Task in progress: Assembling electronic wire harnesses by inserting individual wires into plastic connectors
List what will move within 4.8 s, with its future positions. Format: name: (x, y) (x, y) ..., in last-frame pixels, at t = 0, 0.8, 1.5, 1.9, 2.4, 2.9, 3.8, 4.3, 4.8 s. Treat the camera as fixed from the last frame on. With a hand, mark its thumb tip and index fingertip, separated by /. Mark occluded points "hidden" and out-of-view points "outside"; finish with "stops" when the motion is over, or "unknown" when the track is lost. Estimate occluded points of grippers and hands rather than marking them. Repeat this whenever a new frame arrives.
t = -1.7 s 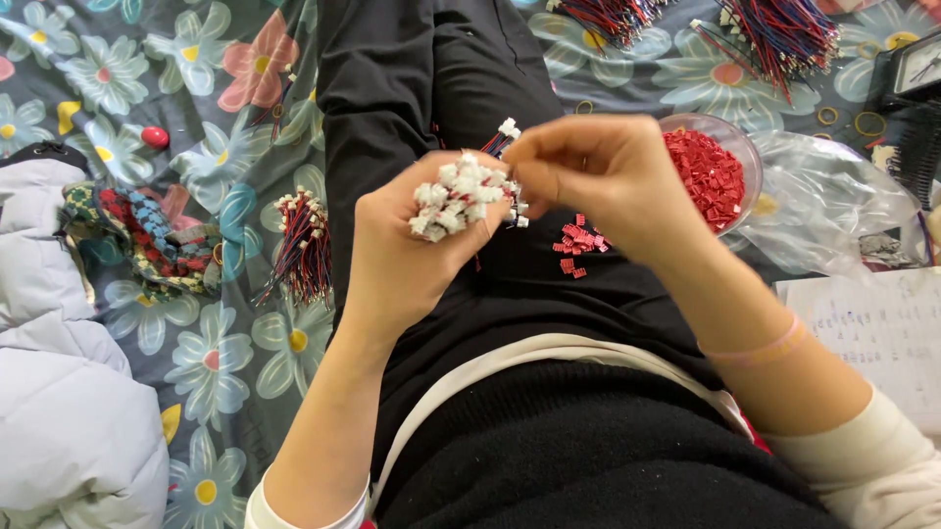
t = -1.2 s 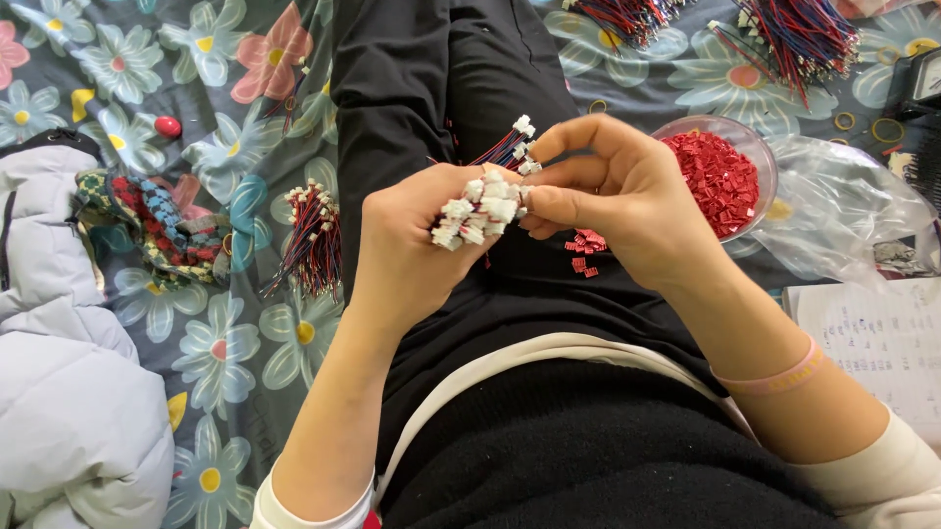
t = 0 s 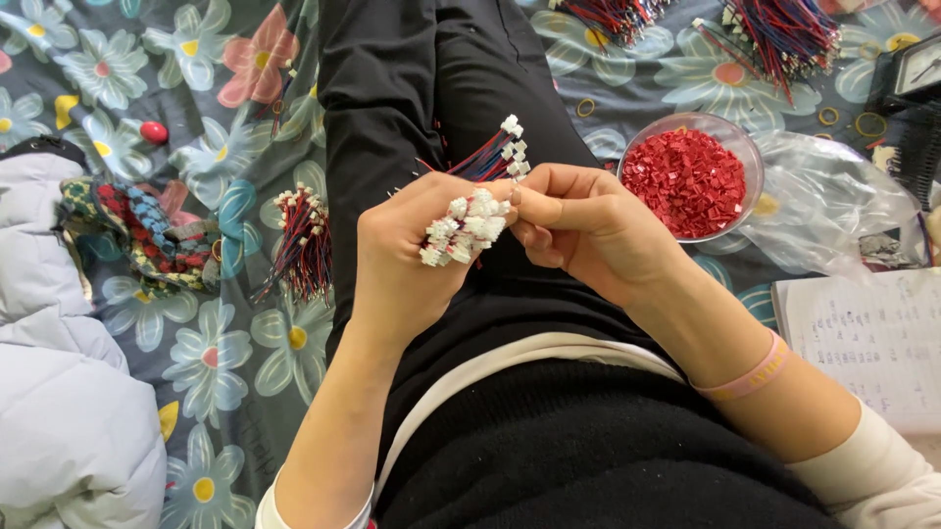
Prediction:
bundle of wires with white connectors: (463, 228) (381, 185) (567, 245) (560, 240) (472, 183) (468, 203) (472, 210) (475, 212) (463, 223)
red and blue wire with white plug: hidden hidden (485, 155) (543, 129) (511, 198) (511, 203) (511, 180) (512, 184) (507, 192)
left hand: (487, 214)/(498, 209) (423, 183)/(439, 155) (544, 255)/(555, 238) (558, 264)/(559, 235) (485, 177)/(508, 148) (487, 189)/(515, 167) (497, 204)/(501, 175) (481, 208)/(499, 186) (509, 220)/(511, 196)
right hand: (519, 199)/(524, 209) (530, 158)/(525, 158) (508, 148)/(515, 155) (563, 72)/(559, 111) (534, 146)/(521, 162) (526, 168)/(509, 177) (517, 171)/(505, 189) (517, 170)/(511, 196) (510, 177)/(520, 204)

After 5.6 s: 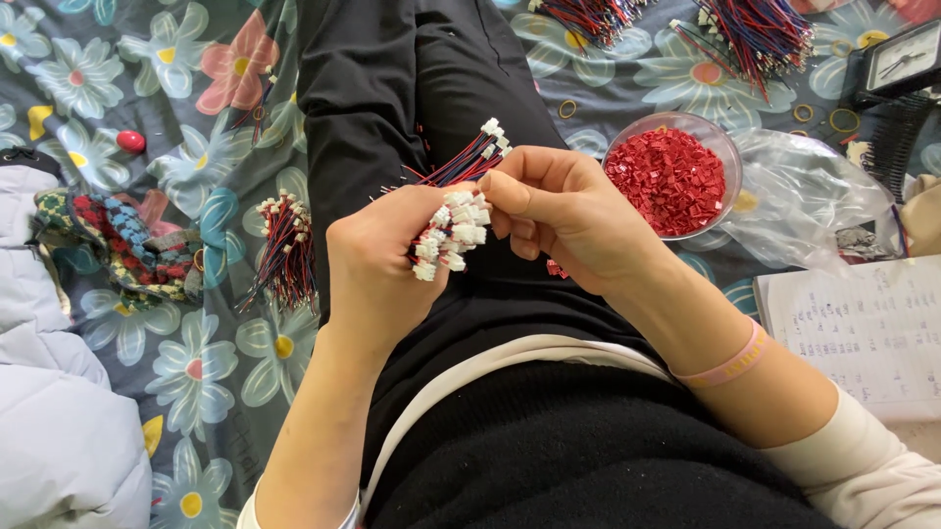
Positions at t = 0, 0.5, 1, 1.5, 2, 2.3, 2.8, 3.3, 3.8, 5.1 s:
bundle of wires with white connectors: (450, 234) (444, 229) (443, 232) (426, 223) (404, 200) (321, 196) (575, 280) (589, 292) (590, 279) (455, 222)
red and blue wire with white plug: hidden hidden hidden hidden hidden hidden hidden (482, 169) (480, 120) (502, 202)
left hand: (438, 220)/(472, 197) (424, 240)/(471, 185) (436, 222)/(471, 195) (463, 233)/(474, 200) (452, 219)/(457, 193) (381, 177)/(400, 197) (553, 269)/(566, 258) (562, 274)/(568, 273) (581, 289)/(576, 256) (483, 221)/(480, 202)
right hand: (486, 181)/(503, 205) (479, 183)/(499, 210) (482, 185)/(500, 210) (486, 194)/(502, 214) (491, 165)/(493, 194) (490, 204)/(489, 173) (506, 168)/(518, 166) (503, 134)/(503, 151) (539, 125)/(528, 130) (512, 199)/(506, 206)

